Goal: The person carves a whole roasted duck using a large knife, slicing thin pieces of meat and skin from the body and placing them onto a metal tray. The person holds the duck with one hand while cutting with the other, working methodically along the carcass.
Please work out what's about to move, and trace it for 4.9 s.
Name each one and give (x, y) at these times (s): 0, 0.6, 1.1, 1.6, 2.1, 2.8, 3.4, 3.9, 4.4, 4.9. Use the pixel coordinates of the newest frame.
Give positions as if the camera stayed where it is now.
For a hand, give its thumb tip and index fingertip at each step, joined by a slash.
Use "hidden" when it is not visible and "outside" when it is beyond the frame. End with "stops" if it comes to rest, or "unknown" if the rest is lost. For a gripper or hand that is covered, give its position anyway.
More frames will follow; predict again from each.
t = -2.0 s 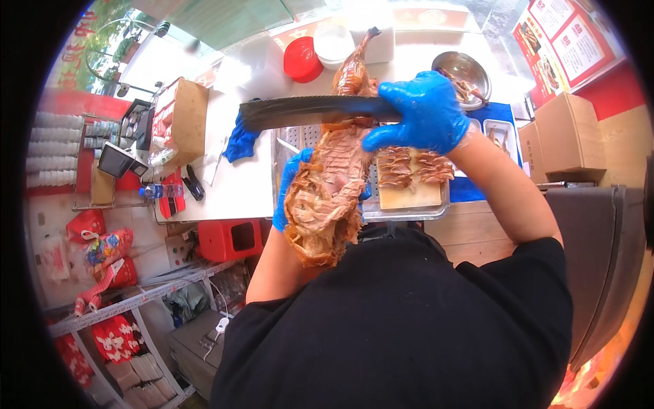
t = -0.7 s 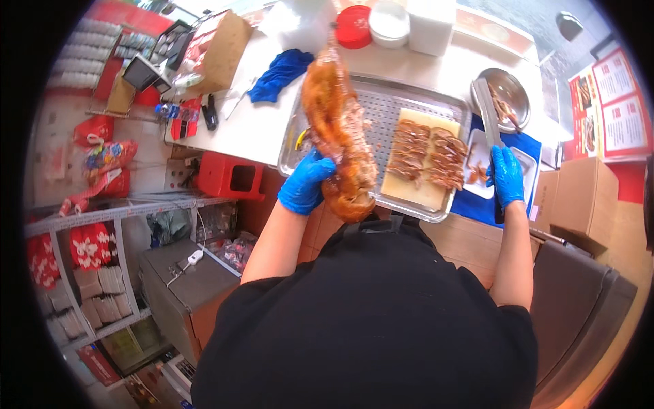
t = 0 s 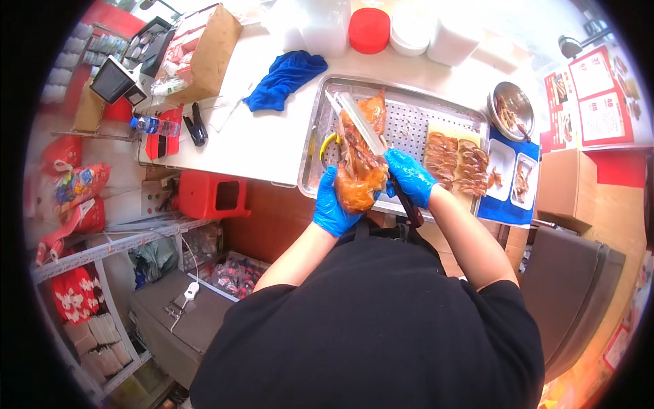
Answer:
whole roasted duck: (361, 155) (353, 171) (366, 167) (382, 171) (382, 153) (402, 164) (401, 163) (403, 157) (399, 158) (389, 162)
large carving knife: (366, 131) (362, 127) (357, 138) (338, 136) (361, 132) (388, 129) (396, 134) (386, 131) (496, 95) (508, 135)
roasted duck wing: hidden (353, 154) (379, 145) (379, 130) (520, 117) (509, 113) stops
left hand: (330, 166)/(361, 154) (339, 182)/(353, 156) (337, 161)/(363, 149) (364, 162)/(380, 147) (358, 151)/(374, 137) (396, 177)/(387, 143) (409, 179)/(381, 136) (409, 170)/(392, 134) (382, 161)/(392, 143) (371, 167)/(387, 162)
right hand: (383, 153)/(379, 166) (390, 138)/(394, 149) (395, 152)/(396, 163) (376, 144)/(389, 145) (533, 102)/(531, 113) (421, 148)/(419, 145) (416, 162)/(424, 160) (402, 167)/(421, 163) (493, 128)/(476, 140) (510, 162)/(515, 158)

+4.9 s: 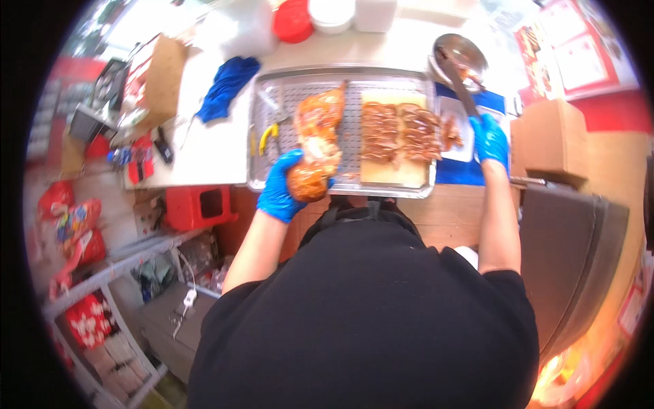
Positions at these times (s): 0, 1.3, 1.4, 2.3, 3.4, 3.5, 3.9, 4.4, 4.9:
whole roasted duck: (318, 143) (333, 128) (337, 126) (328, 122) (314, 115) (310, 114) (324, 133) (332, 118) (318, 120)
large carving knife: (461, 90) (309, 91) (315, 91) (419, 67) (307, 94) (304, 92) (299, 105) (426, 116) (466, 104)
left hand: (295, 152)/(319, 144) (329, 176)/(322, 121) (335, 175)/(326, 118) (330, 174)/(309, 115) (337, 168)/(288, 103) (336, 167)/(291, 103) (323, 164)/(319, 119) (326, 144)/(325, 111) (320, 152)/(309, 131)
right hand: (467, 118)/(475, 114) (332, 140)/(358, 134) (341, 146)/(364, 137) (435, 115)/(431, 106) (337, 145)/(356, 124) (328, 145)/(353, 124) (336, 145)/(350, 132) (421, 111)/(407, 116) (471, 126)/(471, 130)

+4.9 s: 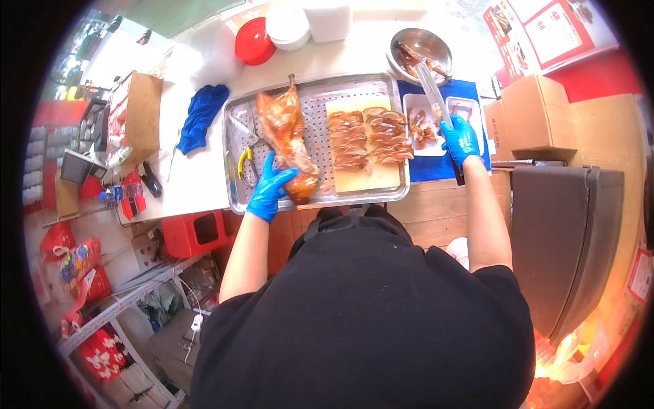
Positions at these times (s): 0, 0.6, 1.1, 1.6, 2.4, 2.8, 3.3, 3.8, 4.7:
whole roasted duck: (287, 138) (295, 129) (286, 140) (256, 153) (283, 148) (281, 143) (283, 140) (289, 127) (317, 96)
large carving knife: (434, 97) (445, 89) (329, 80) (310, 83) (245, 127) (235, 113) (231, 105) (253, 97) (290, 114)
strip of duck skin and meat: hidden hidden hidden hidden hidden (288, 120) (295, 115) (312, 103) (356, 120)
left hand: (292, 169)/(282, 149) (319, 156)/(272, 144) (294, 150)/(295, 137) (248, 198)/(266, 145) (262, 188)/(289, 135) (267, 183)/(293, 127) (274, 185)/(297, 124) (308, 168)/(305, 123) (342, 134)/(329, 106)
right hand: (442, 119)/(444, 123) (444, 121)/(444, 116) (359, 110)/(354, 108) (350, 79)/(365, 66) (300, 141)/(314, 93) (289, 146)/(298, 96) (288, 140)/(307, 98) (305, 121)/(331, 93) (362, 131)/(367, 112)

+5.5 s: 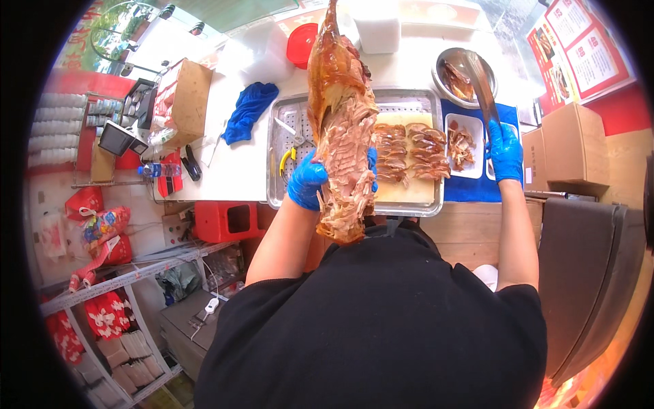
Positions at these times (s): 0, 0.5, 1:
large carving knife: (483, 94) (336, 84) (365, 97)
left hand: (325, 167)/(363, 131) (370, 174)/(366, 124) (350, 184)/(359, 132)
right hand: (487, 125)/(490, 127) (402, 90)/(427, 91) (407, 95)/(424, 88)

